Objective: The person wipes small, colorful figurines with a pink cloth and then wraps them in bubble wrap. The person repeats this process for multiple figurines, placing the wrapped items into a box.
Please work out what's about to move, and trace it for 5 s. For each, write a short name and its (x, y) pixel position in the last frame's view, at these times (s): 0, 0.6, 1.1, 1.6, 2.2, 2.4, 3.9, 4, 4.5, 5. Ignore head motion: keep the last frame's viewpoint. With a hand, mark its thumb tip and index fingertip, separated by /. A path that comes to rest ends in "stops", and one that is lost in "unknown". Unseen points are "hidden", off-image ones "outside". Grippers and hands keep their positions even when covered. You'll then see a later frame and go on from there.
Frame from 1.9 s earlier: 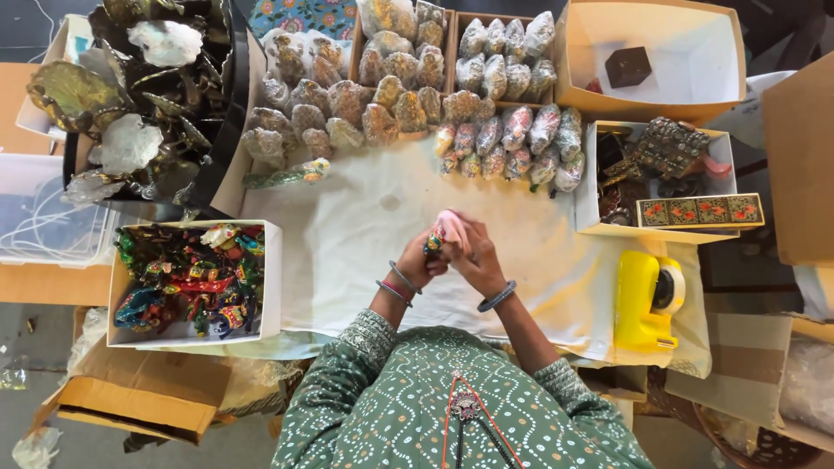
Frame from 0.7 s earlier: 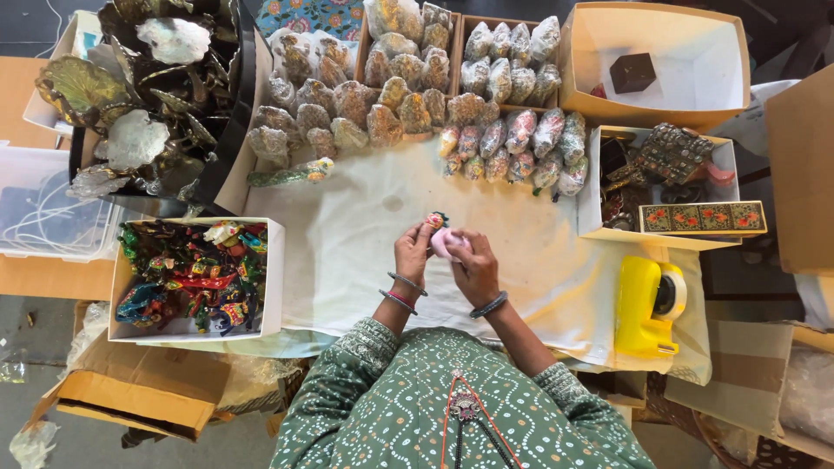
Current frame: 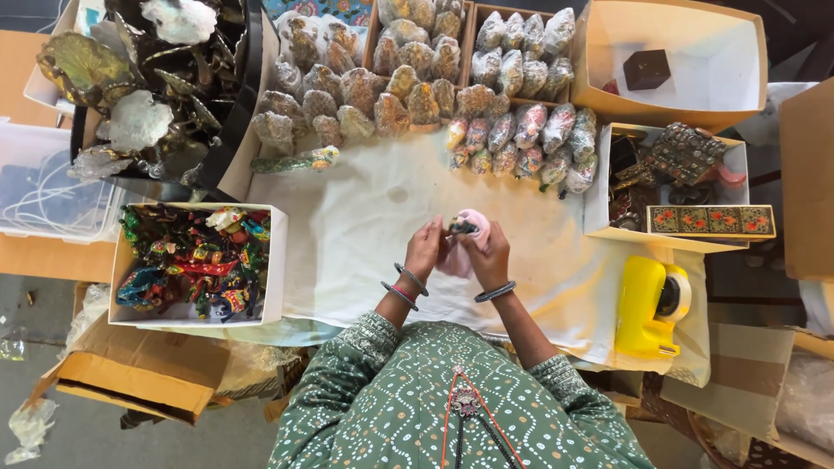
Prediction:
small colorful painted figurine: (461, 228) (448, 220) (446, 214) (450, 217) (436, 205) hidden (441, 209) (430, 206) stops
pink cloth: (468, 240) (478, 242) (462, 238) (464, 239) (468, 237) (457, 212) (487, 253) (491, 244) (506, 233) (436, 192)
left hand: (438, 220)/(445, 233) (452, 227)/(447, 217) (452, 222)/(444, 213) (451, 223)/(449, 220) (440, 213)/(434, 204) (446, 220)/(446, 218) (446, 216)/(436, 201) stops
right hand: (458, 236)/(470, 221) (487, 223)/(493, 222) (465, 241)/(463, 228) (456, 235)/(466, 224) (467, 234)/(472, 225) (453, 232)/(461, 210) (492, 232)/(495, 231) (500, 232)/(504, 225) (504, 245)/(504, 234) (444, 204)/(442, 188)

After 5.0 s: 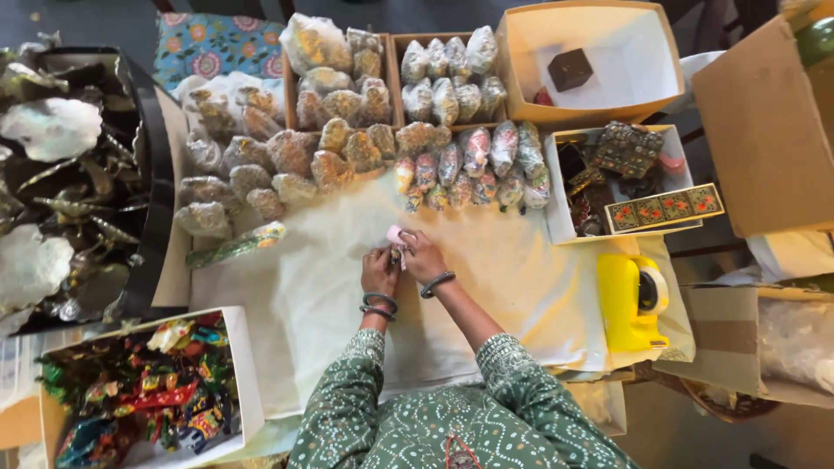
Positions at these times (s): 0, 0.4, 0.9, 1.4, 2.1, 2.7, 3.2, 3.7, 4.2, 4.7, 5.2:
small colorful painted figurine: (395, 257) (398, 256) (403, 255) (403, 264) (405, 276) (398, 265) (400, 273) (419, 251) (418, 257) (403, 275) (417, 256)
pink cloth: (396, 238) (400, 256) (408, 241) (405, 245) (416, 267) (416, 260) (412, 258) (429, 261) (430, 268) (410, 248) (443, 255)
left hand: (401, 264)/(395, 249) (402, 261)/(397, 252) (403, 265)/(399, 245) (401, 269)/(399, 255) (398, 265)/(404, 260) (408, 266)/(398, 261) (415, 272)/(405, 257) (411, 262)/(414, 253) (416, 267)/(412, 254) stops
right hand: (407, 249)/(401, 234) (405, 272)/(396, 258) (410, 240)/(411, 231) (403, 275)/(401, 246) (411, 270)/(412, 260) (414, 278)/(416, 264) (420, 279)/(413, 261) (420, 257)/(422, 245) (421, 265)/(430, 263) (415, 268)/(416, 250) (449, 247)/(448, 243)

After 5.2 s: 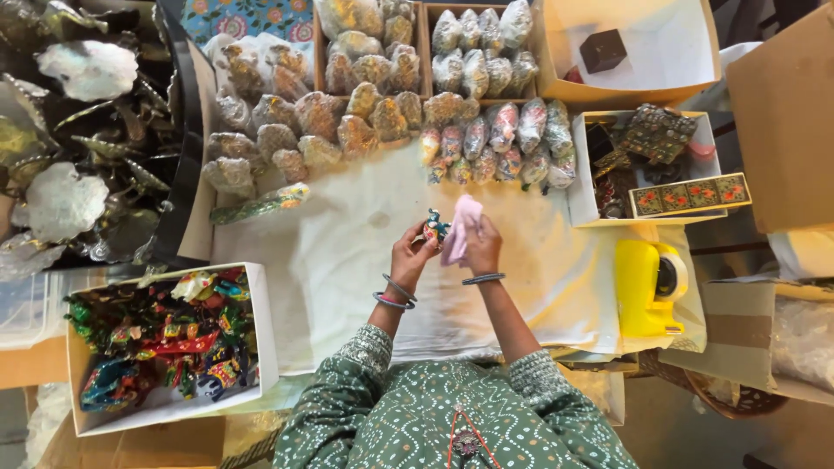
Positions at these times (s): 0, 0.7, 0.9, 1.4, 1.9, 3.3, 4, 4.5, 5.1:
small colorful painted figurine: (435, 225) (427, 247) (426, 238) (428, 232) (425, 232) (403, 237) (429, 251) (420, 232) (411, 236)
pink cloth: (461, 227) (432, 251) (453, 240) (436, 256) (441, 239) (411, 262) (440, 231) (437, 231) (434, 240)
left hand: (436, 241)/(429, 219) (422, 242)/(433, 237) (417, 237)/(427, 231) (423, 240)/(421, 226) (422, 239)/(418, 232) (386, 231)/(402, 237) (421, 237)/(426, 252) (409, 230)/(411, 236) (407, 232)/(408, 230)
right hand: (467, 219)/(467, 216) (424, 246)/(441, 239) (453, 233)/(461, 240) (432, 249)/(432, 243) (426, 249)/(439, 239) (415, 278)/(414, 265) (438, 218)/(430, 220) (420, 248)/(431, 233) (430, 252)/(438, 248)

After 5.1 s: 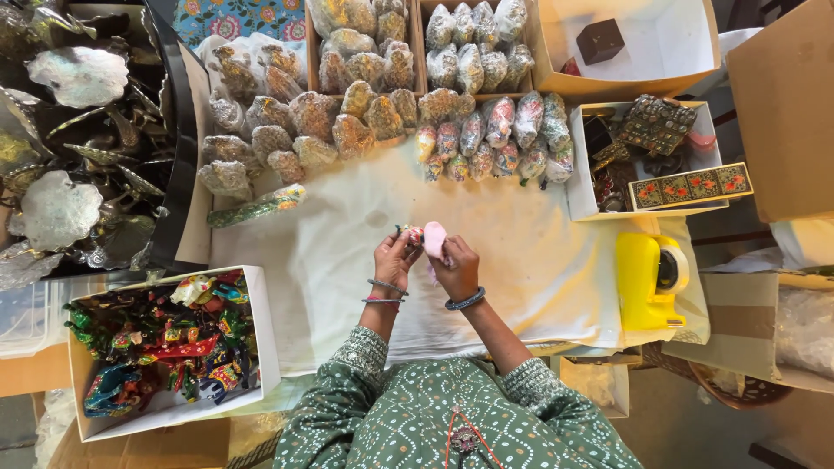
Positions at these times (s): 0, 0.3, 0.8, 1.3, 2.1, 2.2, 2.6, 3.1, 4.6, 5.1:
small colorful painted figurine: (410, 236) (419, 232) (409, 227) (411, 230) (410, 238) (408, 233) (408, 226) (417, 235) (422, 240) (433, 241)
pink cloth: (434, 240) (434, 223) (430, 245) (428, 231) (428, 237) (439, 245) (422, 245) (444, 235) (445, 241) (451, 232)
left hand: (406, 231)/(408, 230) (418, 236)/(422, 224) (404, 231)/(408, 219) (416, 236)/(414, 213) (404, 228)/(414, 222) (398, 225)/(409, 217) (406, 228)/(411, 215) (404, 223)/(417, 217) (420, 230)/(421, 233) (426, 227)/(435, 219)
right hand: (430, 251)/(438, 247) (422, 240)/(428, 228) (424, 258)/(427, 245) (418, 243)/(424, 229) (433, 253)/(432, 243) (441, 251)/(445, 245) (418, 255)/(421, 239) (437, 249)/(440, 234) (430, 254)/(445, 244) (430, 250)/(444, 228)

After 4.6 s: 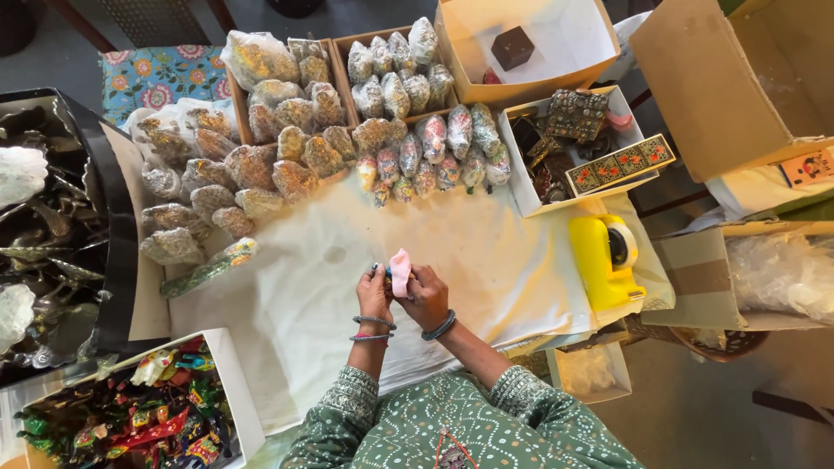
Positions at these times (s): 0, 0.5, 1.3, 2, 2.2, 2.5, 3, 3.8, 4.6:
small colorful painted figurine: (384, 274) (392, 274) (361, 265) (343, 254) (324, 267) stops
pink cloth: (400, 272) (405, 262) (438, 263) (448, 267) (447, 269) (435, 272) (401, 248) (413, 245) (413, 241)
left hand: (381, 264)/(382, 266) (383, 262)/(391, 251) (374, 271)/(359, 257) (358, 261)/(338, 250) (355, 276)/(330, 263) (377, 347)/(366, 326) (321, 389)/(315, 380) outside outside
right hand: (389, 289)/(401, 276) (389, 284)/(397, 260) (431, 268)/(440, 262) (439, 272)/(451, 263) (437, 274)/(448, 266) (426, 280)/(439, 265) (396, 277)/(406, 246) (408, 267)/(417, 235) (409, 267)/(417, 234)

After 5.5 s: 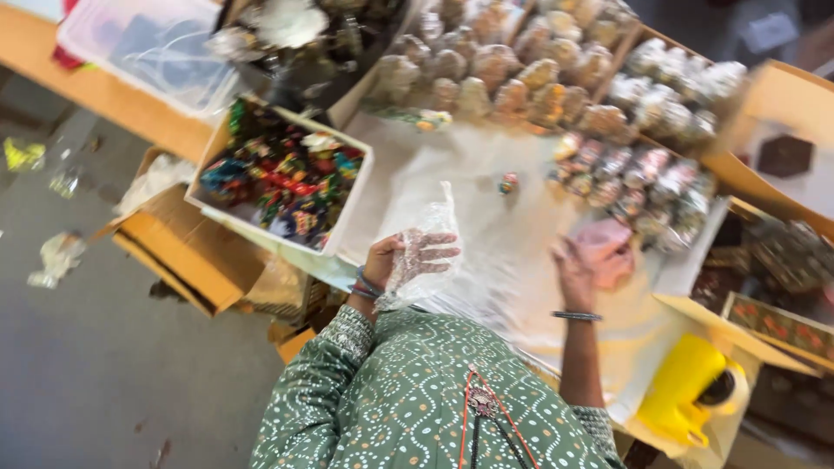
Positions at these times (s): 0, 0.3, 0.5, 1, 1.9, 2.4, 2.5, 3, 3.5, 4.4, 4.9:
small colorful painted figurine: (508, 184) (508, 184) (508, 184) (508, 184) (508, 184) (508, 184) (508, 184) (506, 201) (500, 226) (510, 237) (502, 247)
clear bubble wrap piece: (420, 250) (465, 256) (488, 245) (484, 245) (503, 201) (509, 202) (512, 203) (505, 203) (500, 235) (518, 245) (510, 247)
left hand: (403, 241)/(445, 231) (451, 242)/(472, 236) (449, 235)/(451, 235) (461, 234)/(466, 230) (486, 195)/(482, 168) (485, 190)/(494, 167) (497, 200)/(510, 175) (504, 221)/(502, 183) (495, 239)/(500, 217) (492, 232)/(508, 233) (499, 236)/(510, 235)
right hand: (552, 252)/(562, 239) (510, 253)/(486, 243) (524, 253)/(527, 251) (523, 251)/(499, 241) (522, 203)/(520, 199) (538, 216)/(549, 203) (524, 209)/(533, 191) (509, 210)/(508, 184) (497, 232)/(513, 218) (524, 234)/(509, 223) (563, 238)/(561, 228)

